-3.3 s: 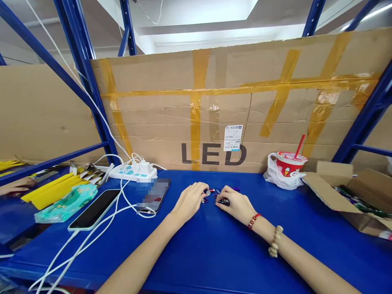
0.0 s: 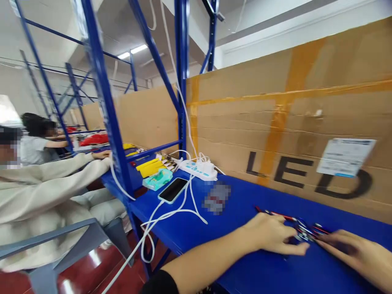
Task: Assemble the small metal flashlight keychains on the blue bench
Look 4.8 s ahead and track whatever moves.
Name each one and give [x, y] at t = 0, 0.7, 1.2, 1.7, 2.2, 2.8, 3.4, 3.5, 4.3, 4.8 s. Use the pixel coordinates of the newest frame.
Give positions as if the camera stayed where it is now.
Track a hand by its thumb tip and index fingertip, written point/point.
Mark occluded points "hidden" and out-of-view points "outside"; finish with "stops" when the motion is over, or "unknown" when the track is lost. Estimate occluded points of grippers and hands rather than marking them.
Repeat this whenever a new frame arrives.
blue metal flashlight body: [295, 238] [292, 237] [298, 229] [304, 220] [299, 231] [301, 231] [303, 231] [293, 228] hidden hidden
left hand: [307, 250]/[284, 240] [317, 245]/[296, 241] [310, 236]/[314, 234] [307, 226]/[312, 217] [308, 235]/[306, 230] [309, 239]/[310, 231] [307, 239]/[306, 232] [307, 236]/[302, 230] [292, 216]/[286, 214] [296, 214]/[294, 213]
right hand: [316, 241]/[314, 240] [332, 243]/[329, 242] [334, 243]/[328, 238] [329, 239]/[324, 238] [325, 228]/[322, 227] [315, 235]/[308, 230] [321, 233]/[314, 231] [338, 225]/[329, 222] [323, 236]/[306, 228] [321, 236]/[320, 235]

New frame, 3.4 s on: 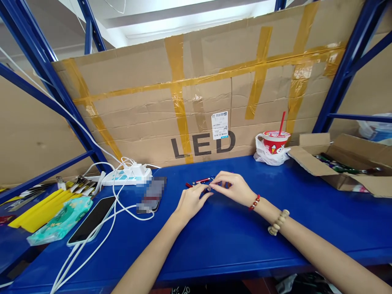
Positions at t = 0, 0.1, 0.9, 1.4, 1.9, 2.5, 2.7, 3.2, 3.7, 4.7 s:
blue metal flashlight body: [208, 189] [203, 191] hidden hidden hidden [205, 180] hidden hidden hidden [193, 189]
left hand: [210, 193]/[210, 188] [210, 192]/[208, 188] [200, 183]/[198, 183] [199, 181]/[199, 180] [209, 189]/[210, 184] [201, 184]/[203, 179] [188, 183]/[193, 179] [193, 190]/[194, 189] [195, 190]/[195, 189] [193, 189]/[199, 183]
right hand: [212, 186]/[211, 186] [218, 175]/[216, 175] [219, 184]/[212, 184] [219, 184]/[219, 184] [210, 185]/[207, 184] [213, 179]/[212, 177] [226, 170]/[227, 168] [231, 186]/[227, 184] [230, 187]/[225, 185] [218, 180]/[216, 176]

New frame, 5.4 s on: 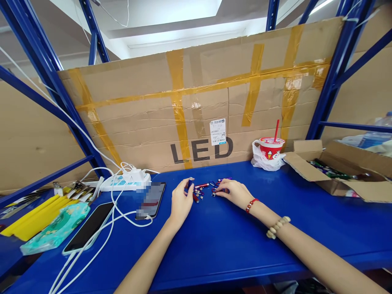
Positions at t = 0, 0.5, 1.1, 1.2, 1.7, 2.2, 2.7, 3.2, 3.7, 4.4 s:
blue metal flashlight body: [188, 185] [205, 194] [208, 194] [208, 195] [208, 196] [211, 197] [206, 199] [207, 202] [207, 210] [209, 209]
silver flashlight end cap: hidden hidden [214, 193] [213, 193] [213, 193] [215, 194] [211, 196] [209, 199] [211, 206] [212, 206]
left hand: [192, 184]/[194, 180] [208, 196]/[210, 192] [208, 196]/[213, 192] [208, 197]/[213, 192] [209, 200]/[212, 192] [214, 198]/[217, 191] [210, 200]/[217, 197] [209, 203]/[216, 200] [209, 212]/[214, 210] [209, 211]/[214, 208]
right hand: [217, 193]/[215, 193] [213, 185]/[212, 186] [212, 191]/[212, 191] [212, 192]/[212, 192] [210, 189]/[210, 195] [213, 193]/[216, 197] [213, 197]/[212, 196] [210, 197]/[209, 200] [211, 204]/[212, 208] [212, 207]/[214, 208]

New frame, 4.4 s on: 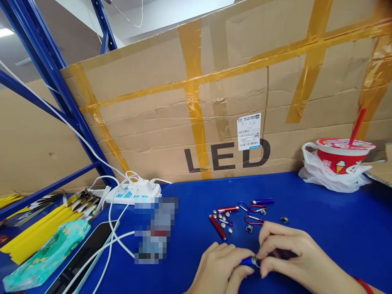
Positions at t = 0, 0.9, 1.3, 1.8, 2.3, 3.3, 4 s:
blue metal flashlight body: [247, 262] [250, 268] [254, 273] [257, 269] [261, 266] [236, 220] [226, 226]
silver flashlight end cap: [255, 262] [260, 266] [265, 273] [265, 269] [255, 248] [241, 214] [229, 214]
left hand: [247, 268]/[255, 262] [253, 270]/[261, 280] [255, 277]/[263, 277] [253, 273]/[263, 265] [257, 272]/[272, 251] [245, 219]/[241, 210] [238, 222]/[236, 225]
right hand: [256, 265]/[258, 266] [266, 265]/[261, 267] [266, 273]/[268, 281] [262, 274]/[267, 275] [261, 264]/[267, 271] [268, 226]/[262, 222] [263, 225]/[247, 210]

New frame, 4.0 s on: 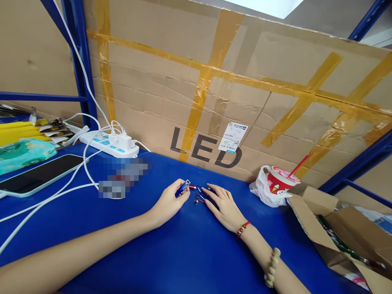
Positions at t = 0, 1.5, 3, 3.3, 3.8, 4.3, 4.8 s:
blue metal flashlight body: [181, 189] [185, 199] [186, 201] [187, 202] [197, 204] [192, 198] [191, 199]
silver flashlight end cap: [187, 183] [190, 192] [191, 195] [191, 195] [202, 200] [201, 197] [200, 197]
left hand: [191, 190]/[188, 192] [200, 197]/[189, 200] [200, 200]/[189, 207] [203, 202]/[191, 206] [206, 209]/[202, 212] [201, 197]/[195, 203] [202, 205]/[201, 198]
right hand: [206, 200]/[201, 189] [202, 211]/[199, 199] [199, 213]/[195, 209] [204, 208]/[199, 207] [208, 207]/[205, 195] [208, 206]/[202, 196] [205, 205]/[199, 194]

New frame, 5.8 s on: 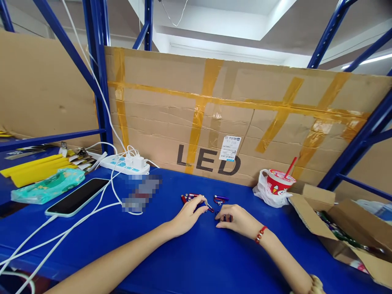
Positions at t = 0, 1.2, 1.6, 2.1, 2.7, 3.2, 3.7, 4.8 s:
blue metal flashlight body: [201, 205] [206, 214] [206, 214] [206, 210] [209, 216] [207, 209] [207, 210] [211, 217]
left hand: [208, 205]/[207, 206] [210, 215]/[209, 214] [212, 217]/[211, 214] [208, 213]/[208, 210] [210, 218]/[212, 217] [210, 210]/[212, 205] [209, 210]/[213, 210] [212, 220]/[216, 216]
right hand: [216, 226]/[215, 221] [215, 206]/[212, 205] [214, 206]/[212, 205] [213, 209]/[211, 207] [214, 218]/[215, 217] [214, 205]/[214, 213] [217, 212]/[214, 208] [214, 215]/[216, 217]

